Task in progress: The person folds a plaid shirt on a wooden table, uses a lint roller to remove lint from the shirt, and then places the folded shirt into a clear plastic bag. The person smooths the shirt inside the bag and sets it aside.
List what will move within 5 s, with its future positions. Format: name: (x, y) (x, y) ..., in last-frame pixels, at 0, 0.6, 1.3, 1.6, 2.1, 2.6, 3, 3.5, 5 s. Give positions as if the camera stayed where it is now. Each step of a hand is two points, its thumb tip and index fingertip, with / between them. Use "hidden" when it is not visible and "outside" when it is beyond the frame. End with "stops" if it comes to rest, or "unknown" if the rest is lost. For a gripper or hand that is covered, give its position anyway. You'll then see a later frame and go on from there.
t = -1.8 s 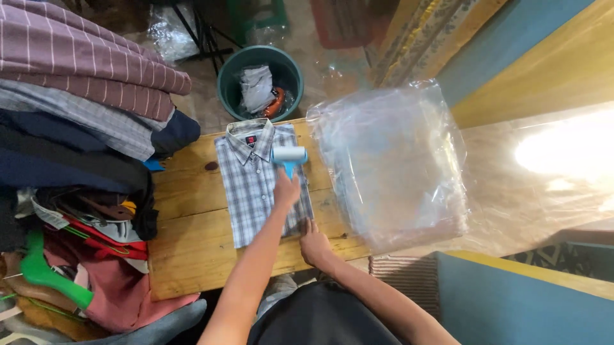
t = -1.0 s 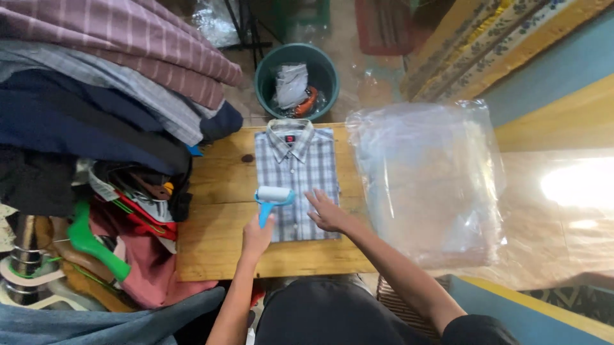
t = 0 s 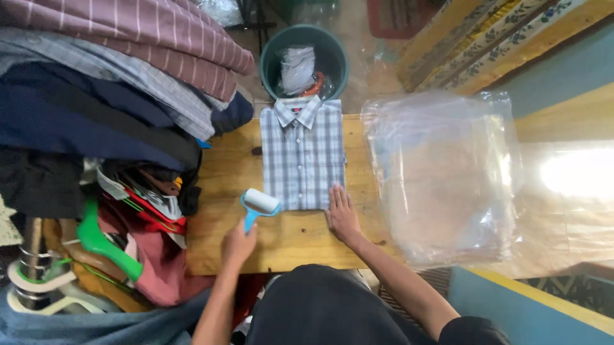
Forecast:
folded blue plaid shirt: (302, 156) (302, 156) (302, 156) (302, 156) (302, 156) (302, 156) (302, 156) (308, 180) (305, 187)
blue lint roller: (259, 205) (303, 226) (277, 219) (271, 201) (272, 197) (225, 199) stops
clear plastic bag: hidden hidden hidden hidden hidden hidden hidden (442, 176) (299, 185)
left hand: (255, 226)/(249, 224) (299, 233)/(284, 241) (278, 235)/(275, 246) (271, 219)/(265, 232) (272, 212)/(267, 224) (226, 215)/(224, 223) (302, 206)/(301, 186) (317, 216)/(311, 194) (271, 194)/(275, 191)
right hand: (325, 211)/(330, 189) (345, 229)/(339, 205) (331, 218)/(339, 203) (335, 217)/(339, 202) (321, 209)/(326, 187) (325, 224)/(327, 203) (332, 219)/(330, 206) (415, 196)/(429, 185) (331, 176)/(328, 173)

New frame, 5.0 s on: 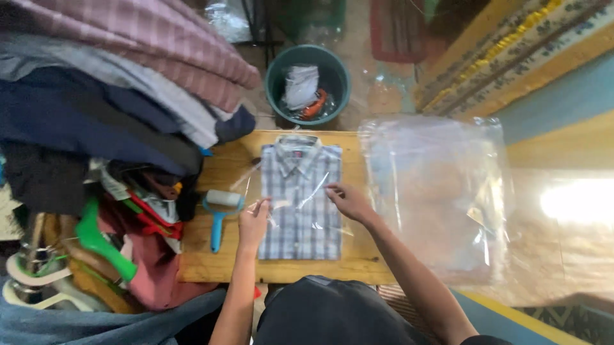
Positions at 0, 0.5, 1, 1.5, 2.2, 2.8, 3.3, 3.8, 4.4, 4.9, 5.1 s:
clear plastic bag: (296, 196) (284, 177) (340, 184) (336, 176) (329, 172) (330, 163) (366, 138) (362, 147) (364, 151) (368, 139) (346, 141)
left hand: (267, 203)/(271, 201) (301, 194)/(297, 194) (334, 234)/(338, 212) (315, 205)/(295, 208) (288, 216)/(285, 210) (309, 233)/(300, 208) (325, 226)/(312, 198) (330, 221)/(320, 194) (319, 213)/(309, 188) (322, 217)/(302, 198) (311, 215)/(297, 194)
right hand: (326, 190)/(324, 186) (313, 148)/(300, 151) (364, 165)/(361, 161) (346, 208)/(345, 212) (360, 211)/(380, 206) (363, 169)/(364, 168) (405, 134)/(405, 135) (400, 154)/(400, 155) (400, 149)/(401, 149) (393, 136)/(393, 136) (376, 141)/(377, 139)

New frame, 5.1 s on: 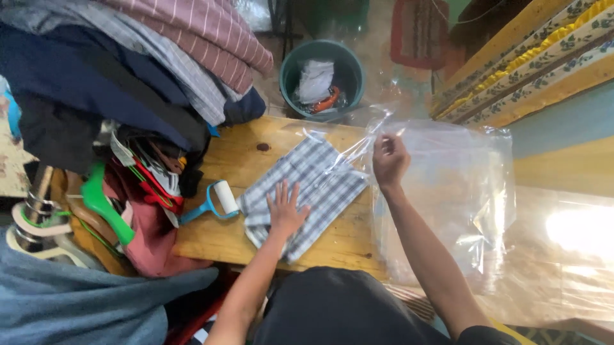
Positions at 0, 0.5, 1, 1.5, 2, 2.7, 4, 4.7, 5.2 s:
folded blue plaid shirt: (301, 196) (295, 207) (298, 213) (303, 217) (300, 216) (294, 208) (283, 203) (291, 194) (302, 204)
clear plastic bag: (350, 134) (314, 137) (313, 132) (306, 136) (309, 131) (305, 129) (306, 135) (308, 144) (308, 153)
left hand: (308, 206)/(297, 183) (295, 195)/(278, 180) (298, 198)/(294, 192) (306, 184)/(304, 185) (298, 177)/(297, 178) (275, 171)/(273, 171) (318, 195)/(319, 192) (325, 178)/(324, 176) (268, 160)/(258, 152)
right hand: (380, 137)/(382, 135) (338, 155)/(339, 153) (338, 152)/(340, 150) (329, 154)/(331, 153) (332, 166)/(334, 164) (338, 164)/(338, 164) (342, 166)/(343, 153) (337, 174)/(337, 167) (334, 168)/(342, 164)

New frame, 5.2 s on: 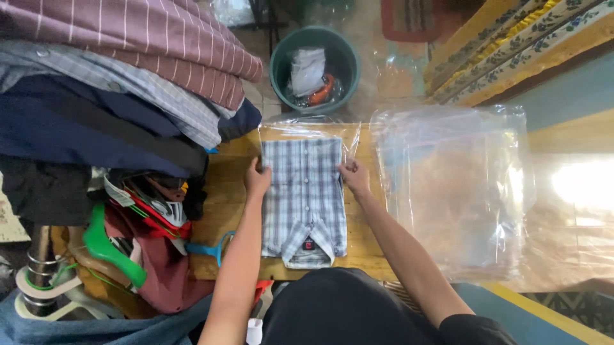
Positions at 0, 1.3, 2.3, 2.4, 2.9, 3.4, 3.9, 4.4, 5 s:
folded blue plaid shirt: (303, 201) (303, 201) (314, 213) (312, 211) (312, 211) (312, 211) (312, 211) (312, 211) (312, 178)
clear plastic bag: (309, 153) (309, 163) (307, 157) (308, 160) (310, 168) (307, 172) (309, 181) (309, 189) (312, 160)
left hand: (268, 167)/(256, 158) (274, 206)/(269, 197) (340, 194)/(339, 186) (319, 205)/(317, 209) (266, 200)/(270, 207) (262, 222)/(264, 225) (271, 223)/(271, 220) (273, 248)/(273, 249) (269, 200)/(270, 200)
right hand: (338, 165)/(346, 160) (347, 185)/(360, 171) (353, 178)/(364, 162) (350, 180)/(364, 164) (351, 185)/(352, 182) (351, 207)/(351, 202) (348, 218)/(349, 211) (357, 227)/(354, 225) (353, 194)/(352, 204)

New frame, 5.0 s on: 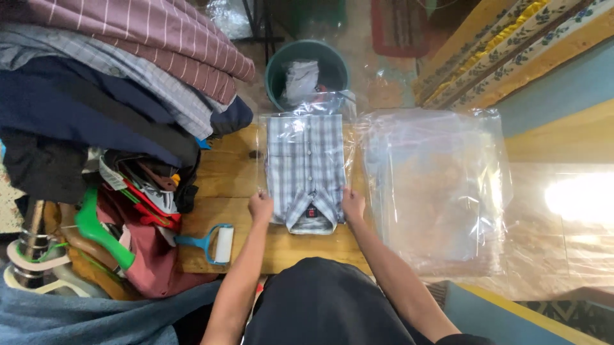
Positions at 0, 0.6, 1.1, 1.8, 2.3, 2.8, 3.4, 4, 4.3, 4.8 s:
folded blue plaid shirt: (306, 172) (304, 191) (307, 179) (308, 186) (309, 187) (309, 180) (310, 174) stops
clear plastic bag: (306, 155) (304, 178) (307, 170) (308, 176) stops
left hand: (264, 193)/(265, 194) (279, 220)/(273, 217) (280, 213)/(271, 217) (282, 228)/(274, 231) (288, 237)/(282, 240) (287, 234)/(281, 242) (284, 232)/(279, 235) (280, 232)/(279, 235) (272, 232)/(272, 233) (271, 218)/(267, 224)
right hand: (345, 189)/(344, 199) (339, 209)/(341, 210) (338, 210)/(344, 202) (336, 224)/(343, 218) (337, 225)/(346, 223) (342, 223)/(346, 230) (344, 223)/(352, 223) (351, 219)/(352, 222) (358, 217)/(358, 215) (358, 217)/(358, 220)

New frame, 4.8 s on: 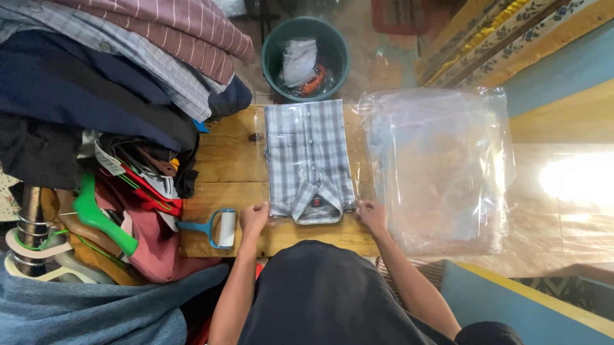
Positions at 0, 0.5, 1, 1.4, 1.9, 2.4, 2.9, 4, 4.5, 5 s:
folded blue plaid shirt: (309, 161) (304, 167) (299, 174) (299, 174) (299, 174) (303, 181) (301, 173) (301, 170) (306, 172) (308, 167)
clear plastic bag: (309, 161) (304, 167) (300, 173) (297, 174) (299, 166) (302, 173) (301, 166) (299, 171) (305, 172) (308, 163)
left hand: (270, 205)/(267, 210) (258, 200)/(256, 202) (256, 176)/(253, 183) (246, 177)/(246, 179) (288, 151)/(280, 136) (267, 133)/(274, 116) (262, 124)/(263, 124) (270, 224)/(275, 221) (269, 195)/(269, 192) (276, 144)/(274, 142)
right hand: (358, 202)/(358, 205) (349, 204)/(350, 204) (346, 202)/(355, 197) (308, 140)/(317, 124) (320, 134)/(332, 113) (323, 124)/(319, 116) (323, 118)/(322, 113) (330, 222)/(325, 221) (348, 194)/(345, 190) (338, 137)/(339, 133)

